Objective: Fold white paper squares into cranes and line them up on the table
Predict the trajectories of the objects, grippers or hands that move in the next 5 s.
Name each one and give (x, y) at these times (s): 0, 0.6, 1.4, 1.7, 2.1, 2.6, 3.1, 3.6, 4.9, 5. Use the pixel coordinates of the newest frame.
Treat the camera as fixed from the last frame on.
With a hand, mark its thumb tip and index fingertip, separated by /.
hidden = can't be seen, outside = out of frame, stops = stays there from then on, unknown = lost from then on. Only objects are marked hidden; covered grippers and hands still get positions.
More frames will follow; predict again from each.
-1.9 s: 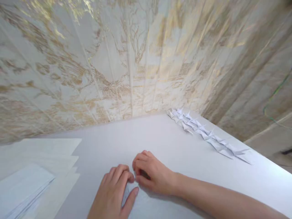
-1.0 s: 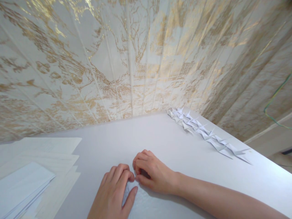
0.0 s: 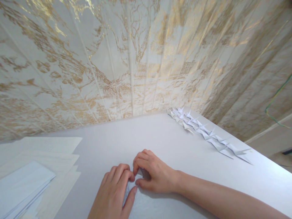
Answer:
right hand: (138, 182)/(136, 177) (139, 181)/(136, 178) (138, 186)/(135, 179) (140, 181)/(136, 179) (146, 175)/(137, 180) (148, 174)/(137, 179) (145, 174)/(137, 179) stops

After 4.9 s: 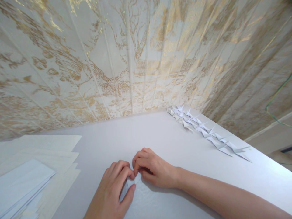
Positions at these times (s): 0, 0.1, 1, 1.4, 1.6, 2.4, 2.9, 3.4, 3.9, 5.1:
partly folded white paper square: (131, 182) (131, 182) (132, 183) (131, 183) (131, 182) (133, 179) (133, 178) (134, 183) (138, 182) (131, 172)
left hand: (131, 183)/(133, 184) (131, 183)/(133, 184) (132, 182)/(134, 183) (132, 183)/(133, 183) (131, 181)/(134, 183) (125, 186)/(133, 178) (129, 184)/(135, 178) (130, 186)/(140, 172) (126, 187)/(141, 171) (127, 174)/(129, 179)
right hand: (142, 170)/(136, 178) (143, 170)/(136, 178) (142, 169)/(136, 178) (142, 170)/(136, 178) (142, 170)/(136, 178) (140, 179)/(133, 170) (142, 166)/(136, 155) (138, 178)/(135, 148) (130, 199)/(129, 155) (135, 178)/(135, 175)

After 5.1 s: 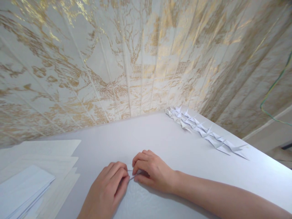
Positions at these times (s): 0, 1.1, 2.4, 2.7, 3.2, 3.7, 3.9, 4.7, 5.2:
left hand: (127, 176)/(128, 182) (127, 173)/(127, 180) (127, 173)/(127, 180) (127, 173)/(130, 175) (132, 176)/(129, 181) (129, 172)/(128, 181) (129, 172)/(128, 180) (128, 173)/(131, 175) (126, 176)/(132, 176)
right hand: (134, 180)/(134, 177) (136, 171)/(137, 171) (140, 171)/(138, 172) (147, 171)/(136, 170) (139, 170)/(136, 173) (139, 173)/(139, 174) (139, 173)/(139, 174) (142, 174)/(132, 168) (140, 176)/(131, 171)

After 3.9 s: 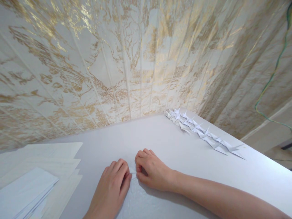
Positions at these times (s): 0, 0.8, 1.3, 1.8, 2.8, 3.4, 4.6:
partly folded white paper square: (133, 173) (134, 174) (133, 174) (130, 177) (131, 178) (132, 186) (123, 191)
left hand: (129, 173)/(129, 180) (129, 174)/(131, 176) (127, 177)/(133, 177) (121, 186)/(131, 176) (127, 173)/(127, 181) (130, 173)/(128, 186) (127, 170)/(126, 181)
right hand: (140, 173)/(139, 174) (143, 175)/(133, 169) (141, 176)/(131, 171) (144, 176)/(132, 173) (138, 185)/(126, 173) (129, 179)/(131, 177) (132, 189)/(126, 187)

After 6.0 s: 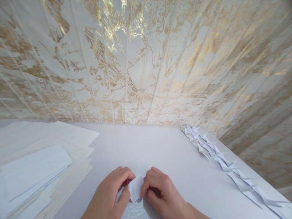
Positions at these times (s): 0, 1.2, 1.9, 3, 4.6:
partly folded white paper square: (136, 188) (135, 194) (137, 189) (138, 189) (137, 192)
left hand: (129, 185)/(132, 191) (123, 192)/(132, 196) (134, 185)/(133, 192) (136, 177)/(135, 184) (138, 184)/(135, 188)
right hand: (150, 192)/(143, 204) (139, 202)/(136, 191) (148, 180)/(141, 184) (145, 180)/(145, 185) (134, 190)/(138, 182)

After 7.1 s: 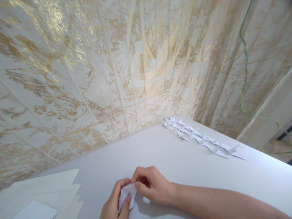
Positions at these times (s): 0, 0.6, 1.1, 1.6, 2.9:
right hand: (138, 186)/(134, 187) (133, 190)/(133, 191) (134, 192)/(136, 201) (132, 202)/(129, 187) (136, 188)/(126, 183)

